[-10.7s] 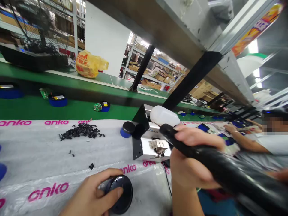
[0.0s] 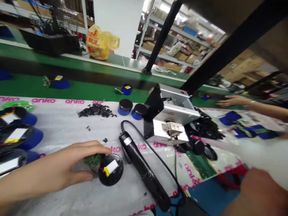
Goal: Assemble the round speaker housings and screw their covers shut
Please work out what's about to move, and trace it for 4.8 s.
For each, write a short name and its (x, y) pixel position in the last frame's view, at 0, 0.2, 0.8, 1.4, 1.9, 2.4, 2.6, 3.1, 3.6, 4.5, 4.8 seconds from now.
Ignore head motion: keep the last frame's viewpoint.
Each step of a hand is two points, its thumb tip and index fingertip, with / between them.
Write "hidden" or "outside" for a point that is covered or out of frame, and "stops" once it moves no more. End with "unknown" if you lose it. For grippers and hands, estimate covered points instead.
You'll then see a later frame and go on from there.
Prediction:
white plastic bottle: hidden (213, 86) (185, 97) stops
green circuit board with grey back: (94, 161) (95, 158) (103, 151) (111, 167) (113, 171) (114, 181) (114, 173) (111, 167) stops
small black plastic piece: hidden hidden hidden hidden hidden (111, 137) (110, 146) hidden hidden hidden hidden
left hand: (94, 170)/(111, 150) (92, 162)/(104, 146) (102, 144)/(101, 137) (96, 125)/(102, 124) (108, 115)/(110, 118) (111, 133)/(112, 136) (111, 141)/(109, 147) (108, 148)/(105, 157) (110, 151)/(104, 163) (112, 148)/(100, 163) (113, 151)/(100, 165)

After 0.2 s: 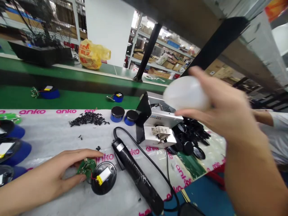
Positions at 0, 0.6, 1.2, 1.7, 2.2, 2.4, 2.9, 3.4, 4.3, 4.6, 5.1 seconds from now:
white plastic bottle: (187, 95) (169, 103) stops
round blue speaker housing with battery: (103, 178) (102, 179) (102, 180) (105, 179) (104, 178) (103, 178) (101, 177) (101, 178) (101, 178) (100, 179) (94, 181)
green circuit board with grey back: (87, 169) (95, 160) (102, 175) (105, 179) (106, 189) (106, 181) (103, 175) (101, 177) (102, 174) (101, 176) (93, 182)
small black plastic piece: hidden hidden hidden hidden (103, 145) (101, 153) hidden hidden hidden hidden hidden
left hand: (83, 173)/(96, 155) (93, 152)/(93, 145) (87, 134)/(94, 132) (100, 123)/(102, 126) (103, 141)/(104, 143) (102, 149)/(101, 155) (100, 156)/(96, 166) (102, 159)/(96, 171) (103, 156)/(91, 172) (105, 158)/(91, 174) (105, 156)/(93, 173)
right hand: (174, 108)/(181, 77) (143, 144)/(136, 121) (108, 183)/(103, 173) (111, 189)/(107, 180) (110, 200)/(106, 187) (110, 191)/(109, 180) (108, 186)/(106, 176) (106, 191)/(103, 177) (105, 187)/(102, 177) (107, 185)/(103, 175) (99, 193)/(93, 181)

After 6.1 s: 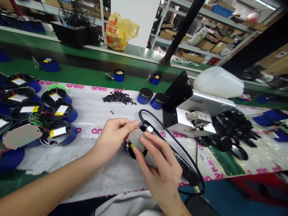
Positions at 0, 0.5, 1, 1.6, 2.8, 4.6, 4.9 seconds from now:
green circuit board with grey back: (137, 139) (155, 146) (153, 147) (148, 145) (137, 141) hidden (142, 145)
round black speaker cover: hidden hidden hidden hidden hidden (216, 171) (183, 164)
left hand: (141, 121)/(133, 137) (144, 164)/(144, 121) (142, 139)/(147, 133) (145, 139)/(147, 138) (141, 143)/(141, 132) unknown
right hand: (141, 149)/(140, 140) (153, 152)/(152, 132) (151, 155)/(151, 134) (150, 153)/(149, 134) (141, 147)/(137, 138) (201, 185)/(204, 184) (177, 172)/(193, 140)

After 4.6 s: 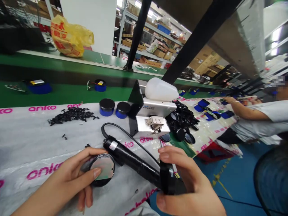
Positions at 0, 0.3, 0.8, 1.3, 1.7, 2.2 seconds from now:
round blue speaker housing with battery: hidden (100, 172) (100, 172) (99, 172) (98, 174) (94, 174)
round black speaker cover: (167, 174) (131, 189) (124, 175) (117, 176) (112, 176) (97, 174)
right hand: (160, 192)/(156, 198) (130, 198)/(137, 159) (114, 195)/(125, 166) (123, 181)/(113, 163) (115, 185)/(105, 161) (102, 184)/(93, 163)

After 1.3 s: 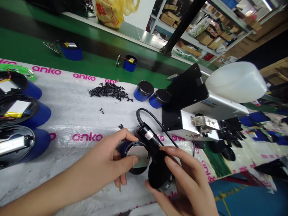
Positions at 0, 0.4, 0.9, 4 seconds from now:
round blue speaker housing with battery: (135, 157) (134, 158) (132, 158) (159, 149)
round black speaker cover: (162, 171) (155, 169) (135, 159) (164, 150)
left hand: (142, 156)/(139, 145) (141, 158)/(138, 147) (125, 163)/(136, 144) (163, 167)/(172, 141)
right hand: (160, 175)/(168, 160) (151, 176)/(156, 152) (138, 170)/(133, 147) unknown

